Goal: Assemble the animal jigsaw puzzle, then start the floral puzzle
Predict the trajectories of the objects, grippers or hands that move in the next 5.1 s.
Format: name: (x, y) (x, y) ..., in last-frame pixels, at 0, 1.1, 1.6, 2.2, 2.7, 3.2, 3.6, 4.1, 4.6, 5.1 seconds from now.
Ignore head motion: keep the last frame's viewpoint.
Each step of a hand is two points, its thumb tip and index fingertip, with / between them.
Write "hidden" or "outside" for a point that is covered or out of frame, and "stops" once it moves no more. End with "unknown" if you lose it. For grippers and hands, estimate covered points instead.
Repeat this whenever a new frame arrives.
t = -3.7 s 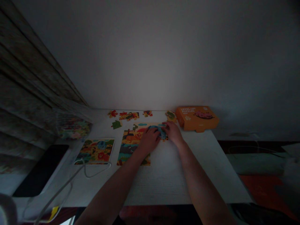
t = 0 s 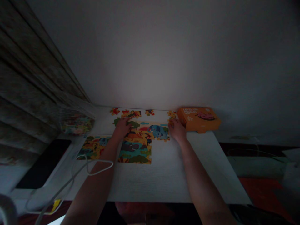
partly assembled animal puzzle: (139, 143) (136, 144) (134, 140) stops
blue and white sky puzzle piece: (165, 128) (161, 128) (157, 124) stops
green treetop puzzle piece: (133, 125) (129, 127) (125, 124) stops
yellow and green puzzle piece: (171, 124) (169, 122) (168, 122) (170, 123) (156, 143) (148, 154) stops
left hand: (130, 124)/(131, 119) (150, 139)/(151, 130) (146, 134)/(145, 127) (144, 133)/(146, 127) (143, 131)/(145, 127) (144, 143)/(146, 131) (145, 151)/(148, 131) (145, 151)/(148, 131) (145, 153)/(148, 133) (135, 122)/(135, 115)
right hand: (170, 124)/(169, 121) (171, 125)/(171, 120) (168, 125)/(170, 119) (169, 126)/(171, 118) (156, 142)/(155, 136) (149, 151)/(147, 147) (149, 152)/(147, 147) (148, 151)/(147, 146) (148, 148)/(148, 145) (169, 123)/(169, 125)

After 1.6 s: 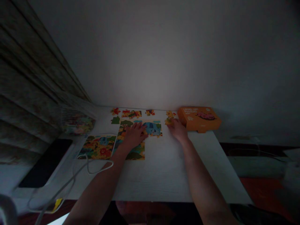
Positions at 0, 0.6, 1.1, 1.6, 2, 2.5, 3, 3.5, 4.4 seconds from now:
yellow and green puzzle piece: (168, 122) (171, 123) (156, 142) (149, 154) stops
striped tiger puzzle piece: (137, 114) (137, 114) (137, 114) (137, 114) (137, 114) (137, 114) (137, 114) (137, 114) (152, 119)
left hand: (146, 134)/(146, 126) (145, 133)/(146, 127) (143, 131)/(146, 127) (144, 143)/(147, 130) (146, 151)/(148, 131) (146, 151)/(148, 131) (145, 152)/(148, 132) (136, 122)/(135, 115) (151, 127)/(154, 114)
right hand: (169, 125)/(170, 119) (169, 126)/(171, 118) (156, 141)/(155, 136) (149, 151)/(148, 147) (149, 151)/(148, 147) (149, 150)/(148, 145) (149, 148)/(148, 145) (169, 123)/(169, 125) (168, 122)/(167, 123)

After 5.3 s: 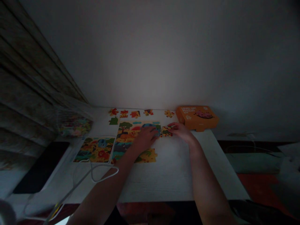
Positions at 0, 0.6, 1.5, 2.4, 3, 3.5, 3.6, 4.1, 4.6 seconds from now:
green tree corner puzzle piece: (113, 121) (113, 121) (115, 120) (113, 121) (149, 123) (158, 128) (159, 128) (167, 125) (164, 126)
left hand: (156, 137)/(158, 133) (160, 142)/(161, 134) (120, 119)/(119, 114) (117, 124)/(112, 118) (148, 124)/(144, 123) (157, 130)/(154, 132) (157, 132)/(156, 131) (162, 143)/(162, 134) (161, 143)/(162, 136)
right hand: (166, 130)/(167, 127) (164, 130)/(165, 129) (164, 131)/(165, 130) (164, 129)/(165, 130) (166, 121)/(166, 124) (160, 129)/(163, 129) (162, 127)/(165, 128) (169, 121)/(168, 119) (166, 126)/(164, 121)

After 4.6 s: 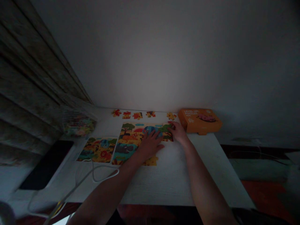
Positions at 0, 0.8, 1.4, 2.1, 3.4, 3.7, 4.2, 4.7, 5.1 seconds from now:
yellow patterned puzzle piece: (172, 116) (172, 116) (170, 116) (171, 121) (150, 143) stops
left hand: (163, 145)/(164, 138) (158, 137)/(160, 134) (154, 133)/(154, 135) (146, 131)/(146, 125) (145, 136)/(143, 126) (145, 136)/(143, 126) (144, 136)/(143, 126) (145, 135)/(143, 126) (147, 139)/(147, 128)
right hand: (168, 128)/(167, 123) (168, 127)/(166, 123) (170, 119)/(173, 113) (172, 125)/(174, 119) (153, 143)/(151, 139) (152, 142)/(151, 139) (153, 143)/(151, 140) (152, 145)/(150, 140) (152, 146)/(149, 140)

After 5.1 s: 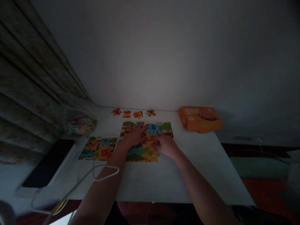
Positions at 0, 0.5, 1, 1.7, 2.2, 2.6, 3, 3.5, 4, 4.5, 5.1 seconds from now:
red lion head puzzle piece: (117, 112) (117, 112) (117, 112) (117, 111) (155, 129) (159, 134) (164, 136) (165, 139) (160, 141) stops
left hand: (147, 138)/(147, 127) (147, 137)/(146, 126) (124, 114)/(121, 109) (119, 113)/(111, 108) (153, 125)/(149, 121) (159, 130)/(156, 128) (156, 131)/(157, 127) (155, 136)/(153, 127) (152, 134)/(153, 127) (155, 138)/(157, 131) (135, 120)/(135, 115)
right hand: (152, 144)/(150, 139) (152, 145)/(150, 138) (161, 131)/(165, 134) (167, 127)/(172, 133) (167, 126)/(168, 129) (161, 132)/(159, 125) (164, 134)/(163, 130) (166, 138)/(165, 132) (161, 141)/(167, 139) (162, 141)/(168, 141) (167, 130)/(170, 127)

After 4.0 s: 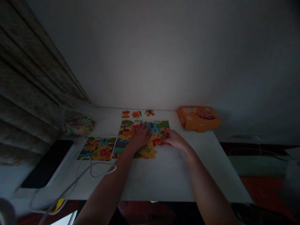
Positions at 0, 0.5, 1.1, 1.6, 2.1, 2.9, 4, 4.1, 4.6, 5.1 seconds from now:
red and yellow lion body puzzle piece: (126, 114) (126, 114) (126, 114) (127, 112) (133, 112) (159, 138) (160, 150) stops
left hand: (151, 134)/(151, 126) (154, 137)/(155, 130) (134, 120)/(133, 115) (130, 116)/(123, 110) (133, 113)/(132, 112) (160, 133)/(158, 133) (153, 131)/(150, 123) stops
right hand: (159, 140)/(165, 138) (160, 140)/(167, 140) (166, 129)/(169, 127) (168, 127)/(169, 126) (167, 126)/(168, 126) (162, 132)/(162, 130) (158, 148)/(165, 146) stops

